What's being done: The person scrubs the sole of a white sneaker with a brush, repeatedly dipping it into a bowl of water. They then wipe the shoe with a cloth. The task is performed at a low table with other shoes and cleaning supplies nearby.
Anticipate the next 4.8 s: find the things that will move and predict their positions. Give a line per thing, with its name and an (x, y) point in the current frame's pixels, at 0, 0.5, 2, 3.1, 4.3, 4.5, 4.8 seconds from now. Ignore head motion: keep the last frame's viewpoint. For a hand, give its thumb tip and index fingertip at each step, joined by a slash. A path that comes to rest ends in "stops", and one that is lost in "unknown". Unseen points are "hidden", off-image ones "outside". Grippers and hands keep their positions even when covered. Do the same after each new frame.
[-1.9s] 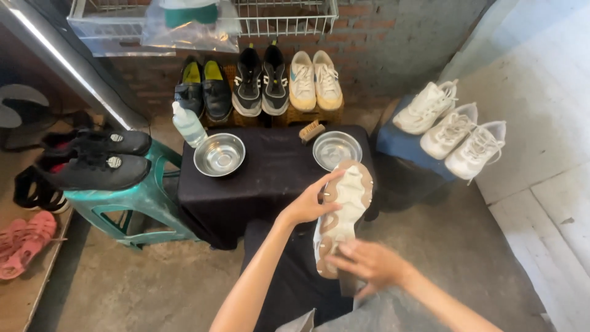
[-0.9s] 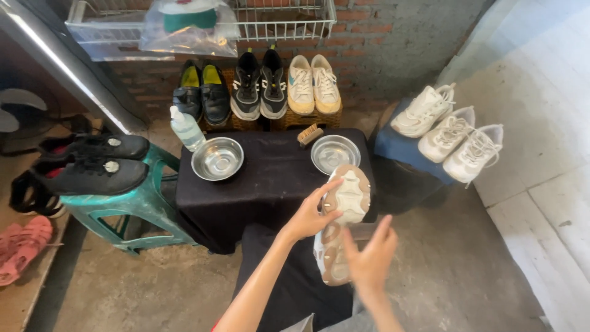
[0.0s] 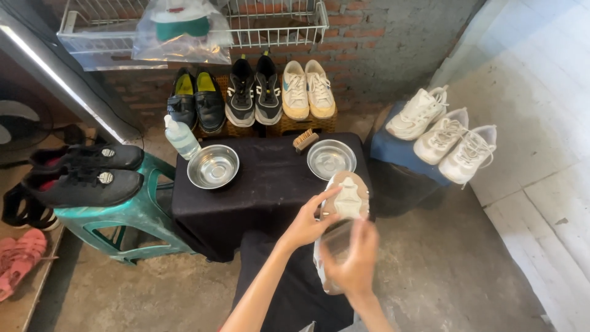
white sneaker with tan sole: (342, 226) (338, 235) (336, 241) stops
dark brown scrubbing brush: (339, 240) (373, 218) (346, 207) (358, 174) (351, 182) (361, 191) (351, 207)
left hand: (340, 217)/(342, 188) (333, 225)/(337, 191) (337, 235)/(331, 187) (334, 238)/(331, 191) stops
right hand: (323, 243)/(360, 215) (356, 226)/(392, 194) (331, 220)/(340, 175) (344, 184)/(359, 151) (336, 191)/(348, 163) (347, 196)/(368, 168) (335, 212)/(347, 182)

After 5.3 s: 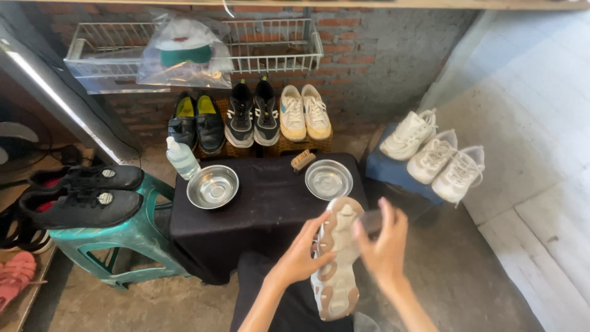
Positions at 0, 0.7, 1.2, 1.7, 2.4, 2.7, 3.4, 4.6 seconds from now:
dark brown scrubbing brush: (371, 222) (356, 220) (337, 243) (337, 248) (360, 189) (357, 189) (355, 254) (367, 230)
left hand: (332, 255)/(331, 212) (333, 255)/(332, 212) (324, 259)/(333, 210) (320, 258)/(335, 209) (335, 257)/(333, 211) (336, 259)/(335, 213) (330, 252)/(326, 209) (328, 249)/(326, 206)
right hand: (358, 224)/(382, 200) (344, 220)/(366, 196) (323, 257)/(331, 213) (329, 277)/(326, 233) (348, 193)/(360, 173) (345, 189)/(358, 180) (353, 282)/(343, 234) (367, 251)/(362, 207)

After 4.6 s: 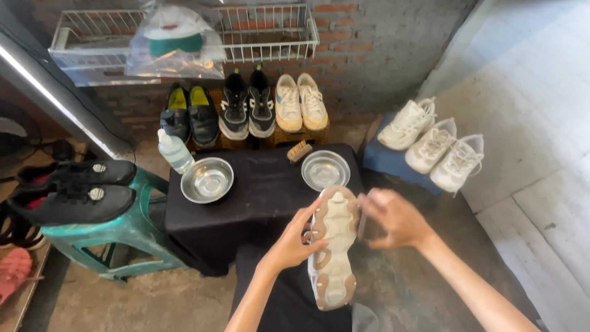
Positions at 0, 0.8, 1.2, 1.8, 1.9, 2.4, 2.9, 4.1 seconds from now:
dark brown scrubbing brush: (364, 222) (359, 225) (355, 266) (359, 196) stops
gray cloth: (364, 319) (364, 319) (364, 319) (364, 319) (364, 319) (364, 319) hidden (329, 250)
left hand: (325, 242)/(323, 198) (322, 240)/(320, 197) (320, 241)/(319, 198) (314, 242)/(308, 199) (312, 242)/(305, 199) (313, 239)/(305, 196) (319, 240)/(308, 194) (314, 226)/(315, 197)
right hand: (364, 243)/(359, 199) (358, 247)/(355, 205) (361, 292)/(339, 252) (344, 206)/(369, 182) (338, 203)/(365, 182) unknown

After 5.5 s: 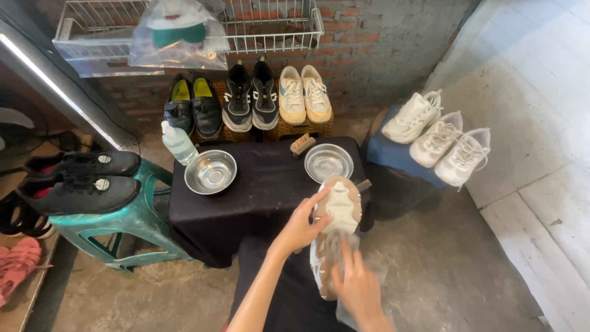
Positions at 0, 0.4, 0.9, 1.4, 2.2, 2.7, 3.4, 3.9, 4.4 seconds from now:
gray cloth: (343, 251) (360, 237) (353, 260) (355, 288) (353, 284) (326, 256) (334, 265) (365, 247) (359, 228)
left hand: (330, 219)/(330, 189) (330, 222)/(331, 192) (322, 218)/(324, 191) (315, 210)/(314, 185) (318, 210)/(315, 182) (315, 237)/(328, 190) (330, 236)/(313, 184) (333, 243)/(312, 188) (332, 247)/(311, 191)
right hand: (337, 265)/(342, 241) (353, 248)/(360, 224) (350, 263)/(345, 242) (348, 307)/(326, 282) (354, 309)/(335, 281) (318, 238)/(325, 211) (325, 225)/(324, 201) (355, 216)/(347, 194) (361, 186)/(359, 181)

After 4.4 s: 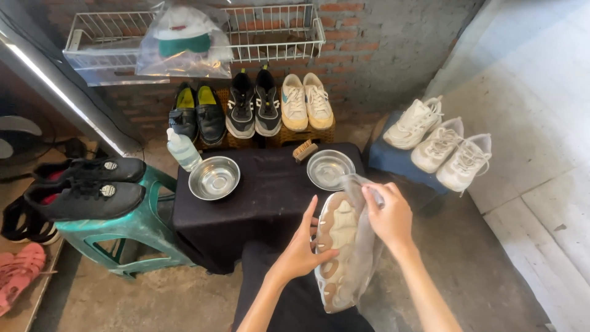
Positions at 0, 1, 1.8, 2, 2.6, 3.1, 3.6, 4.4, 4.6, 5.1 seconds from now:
white sneaker with tan sole: (338, 252) (336, 255) (336, 253) (334, 249) (334, 255) (332, 250) (335, 248) (328, 245) (327, 245) (325, 241)
gray cloth: (363, 235) (362, 243) (345, 230) (347, 272) (353, 262) (350, 258) (356, 244) (347, 248) (342, 279) (333, 278)
left hand: (337, 254)/(315, 198) (340, 238)/(335, 205) (337, 231)/(337, 197) (331, 227)/(328, 195) (330, 227)/(329, 194) (327, 219)/(325, 190) (328, 219)/(326, 190) (322, 209)/(318, 185) (315, 208)/(314, 184) (308, 205)/(312, 186)
right hand: (365, 193)/(363, 188) (346, 200)/(357, 207) (354, 236)/(349, 220) (364, 261)/(354, 251) (363, 250)/(348, 222) (364, 242)/(346, 214) (360, 227)/(356, 201) (338, 240)/(335, 217) (335, 267)/(324, 246) (334, 259)/(321, 243)

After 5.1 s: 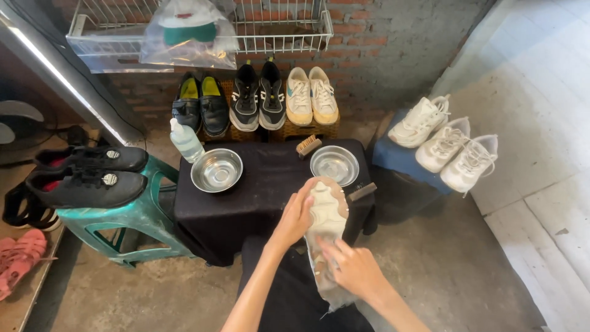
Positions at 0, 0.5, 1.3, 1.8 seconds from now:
gray cloth: (334, 272) (349, 266) (358, 256) (358, 258)
left hand: (311, 199)/(316, 180) (320, 200)/(323, 178) (323, 200)/(327, 180) (323, 202)/(329, 182)
right hand: (336, 253)/(323, 237) (336, 224)/(325, 214) (365, 225)/(346, 210) (358, 223)/(341, 210)

